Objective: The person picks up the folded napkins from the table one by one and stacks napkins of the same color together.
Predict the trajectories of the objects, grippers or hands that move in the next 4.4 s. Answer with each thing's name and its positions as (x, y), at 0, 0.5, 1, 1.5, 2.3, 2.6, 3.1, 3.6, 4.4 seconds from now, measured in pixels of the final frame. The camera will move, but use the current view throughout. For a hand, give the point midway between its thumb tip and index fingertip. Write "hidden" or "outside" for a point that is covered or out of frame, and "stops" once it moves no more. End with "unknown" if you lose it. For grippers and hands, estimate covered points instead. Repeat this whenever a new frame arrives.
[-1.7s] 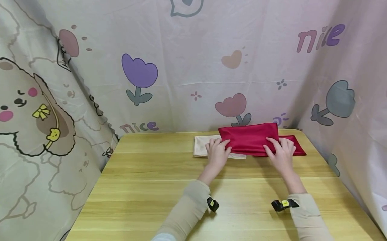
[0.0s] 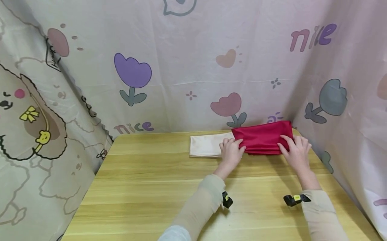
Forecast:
folded red satin napkin: (263, 137) (267, 137) (270, 136) (271, 137) (271, 137) (271, 137) (270, 139) (268, 140) (267, 141)
left hand: (242, 143) (246, 143) (250, 143) (251, 145) (252, 147) (253, 147) (251, 148) (250, 150) (251, 152)
right hand: (279, 141) (284, 140) (288, 139) (289, 139) (287, 138) (286, 139) (284, 141) stops

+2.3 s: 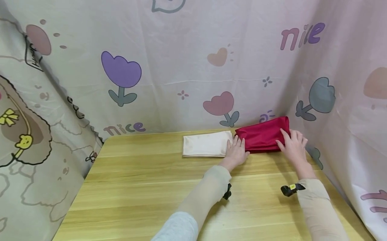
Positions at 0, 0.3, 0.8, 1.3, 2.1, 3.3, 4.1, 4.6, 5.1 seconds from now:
left hand: (244, 146) (245, 146) (244, 146) (243, 149) (244, 151) (243, 152) (243, 156) unknown
right hand: (279, 136) (278, 137) (276, 139) (276, 140) (275, 141) (279, 141) (277, 139) (275, 140) (271, 141)

